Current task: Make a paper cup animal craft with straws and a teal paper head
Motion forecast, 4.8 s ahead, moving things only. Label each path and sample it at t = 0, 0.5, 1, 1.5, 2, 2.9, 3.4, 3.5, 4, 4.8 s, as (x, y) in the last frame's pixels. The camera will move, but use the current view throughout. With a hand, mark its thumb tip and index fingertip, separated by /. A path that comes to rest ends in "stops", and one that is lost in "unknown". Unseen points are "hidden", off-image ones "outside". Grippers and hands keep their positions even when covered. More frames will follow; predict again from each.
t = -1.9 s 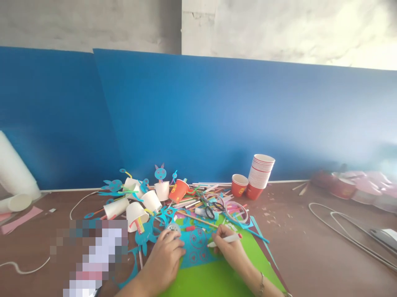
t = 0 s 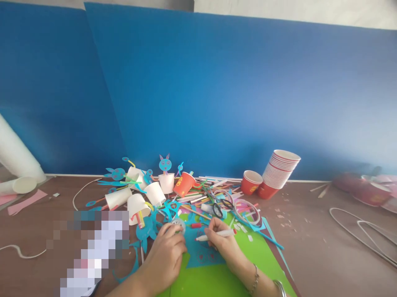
white marker with red end: (216, 235) (212, 250) (211, 252) (211, 251) (211, 247) (210, 244) (211, 245) (212, 245) (213, 246) (212, 252)
right hand: (201, 227)/(210, 236) (198, 246)/(208, 251) (199, 249)/(208, 252) (199, 247)/(208, 252) (199, 243)/(205, 248) (199, 237)/(206, 244) (201, 239)/(208, 245) (202, 240)/(208, 245) (203, 243)/(210, 247) (203, 250)/(212, 252)

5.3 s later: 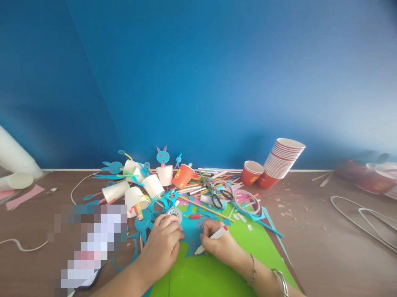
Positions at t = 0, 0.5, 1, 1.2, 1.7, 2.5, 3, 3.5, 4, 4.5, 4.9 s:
white marker with red end: (211, 241) (210, 239) (210, 237) (211, 238) (211, 241) (210, 239) (210, 240) (211, 240) (220, 223) (225, 213) (219, 220)
teal paper with red drawings: (197, 238) (197, 237) (197, 237) (197, 237) (197, 237) (197, 237) (197, 237) (197, 237) (200, 238) (207, 239) (204, 239)
right hand: (200, 239)/(209, 241) (201, 236)/(207, 239) (201, 232)/(207, 237) (202, 235)/(208, 237) (202, 238)/(209, 241) (201, 237)/(208, 239) (200, 237)/(208, 240) (201, 239)/(209, 241) (209, 217)/(216, 225) (220, 205)/(229, 217) (209, 214)/(214, 220)

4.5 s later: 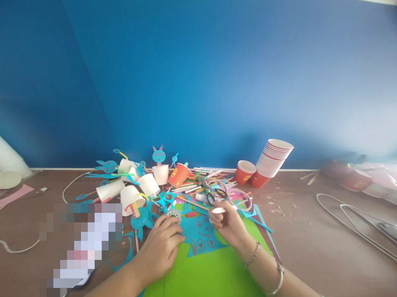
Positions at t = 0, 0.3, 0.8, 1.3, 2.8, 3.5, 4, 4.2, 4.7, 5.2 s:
white marker with red end: (219, 210) (213, 217) (204, 228) (204, 231) (203, 226) (203, 227) (205, 228) (205, 229) (206, 231) (205, 233)
teal paper with red drawings: (201, 235) (198, 236) (195, 237) (194, 235) (195, 236) (194, 236) (194, 237) (194, 237) (194, 234) (193, 233)
left hand: (173, 240)/(188, 242) (170, 233)/(182, 236) stops
right hand: (214, 202)/(223, 213) (204, 211)/(208, 218) (193, 225)/(203, 228) (194, 228)/(201, 232) (192, 221)/(200, 226) (191, 222)/(200, 228) (195, 223)/(202, 229) (197, 224)/(203, 229) (198, 227)/(202, 231) (197, 230)/(202, 232)

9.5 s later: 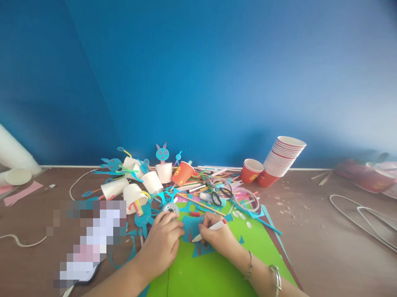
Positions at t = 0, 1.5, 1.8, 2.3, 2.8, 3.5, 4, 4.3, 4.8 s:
white marker with red end: (209, 231) (235, 219) (226, 243) (232, 229) (197, 192) (185, 196) (185, 200) (186, 204) (188, 216)
red marker cap: (195, 214) (193, 201) (193, 206) (198, 222) hidden hidden hidden hidden (188, 223)
teal paper with red drawings: (197, 234) (213, 246) (213, 246) (213, 246) (213, 246) (213, 238) (207, 238) (201, 211) (205, 194)
black-handled scissors: (215, 195) (215, 195) (215, 195) (215, 195) (215, 195) (214, 189) (225, 186) (231, 180) (228, 187)
left hand: (176, 232)/(189, 236) (197, 205)/(196, 206) (196, 200)/(198, 205) (205, 220)/(199, 234) (185, 195)/(183, 204) (199, 229)/(197, 217) (198, 229)/(192, 220) (193, 201)/(189, 202) (186, 195)/(174, 181)
right hand: (198, 226)/(205, 230) (225, 199)/(227, 214) (212, 222)/(213, 231) (218, 206)/(216, 223) (224, 186)/(217, 188) (222, 195)/(217, 188) (228, 193)/(221, 182) (225, 183)/(225, 176) (217, 191)/(222, 185)

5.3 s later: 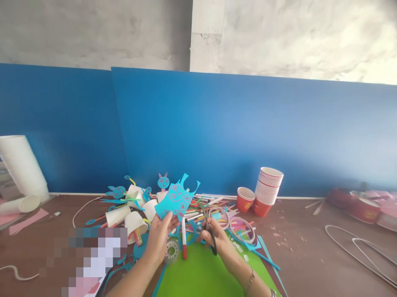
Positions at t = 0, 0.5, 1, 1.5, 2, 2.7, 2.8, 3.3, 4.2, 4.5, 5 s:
teal paper with red drawings: (176, 200) (184, 208) (184, 209) (186, 210) (190, 213) (194, 217) (192, 217) (188, 212) (173, 206) (179, 207) (186, 214)
black-handled scissors: (208, 229) (206, 227) (206, 228) (206, 227) (208, 228) (211, 229) (211, 229) (211, 227) (205, 235) (199, 242) (200, 243)
left hand: (175, 211)/(173, 205) (178, 214)/(177, 209) (179, 215)/(177, 211) (180, 218)/(180, 218) (183, 220)/(183, 222) (188, 225)/(185, 231) (186, 223)/(183, 228) (181, 219)/(180, 221) (170, 209)/(168, 208) (176, 212)/(175, 212) (179, 215)/(181, 216)
right hand: (201, 231)/(203, 228) (199, 232)/(198, 228) (199, 233)/(198, 232) (199, 233)/(198, 232) (199, 232)/(199, 234) (199, 231)/(201, 237) (200, 230)/(201, 237) (201, 228)/(201, 233) (196, 239)/(196, 239) (191, 252)/(192, 252) (195, 255)/(193, 255)

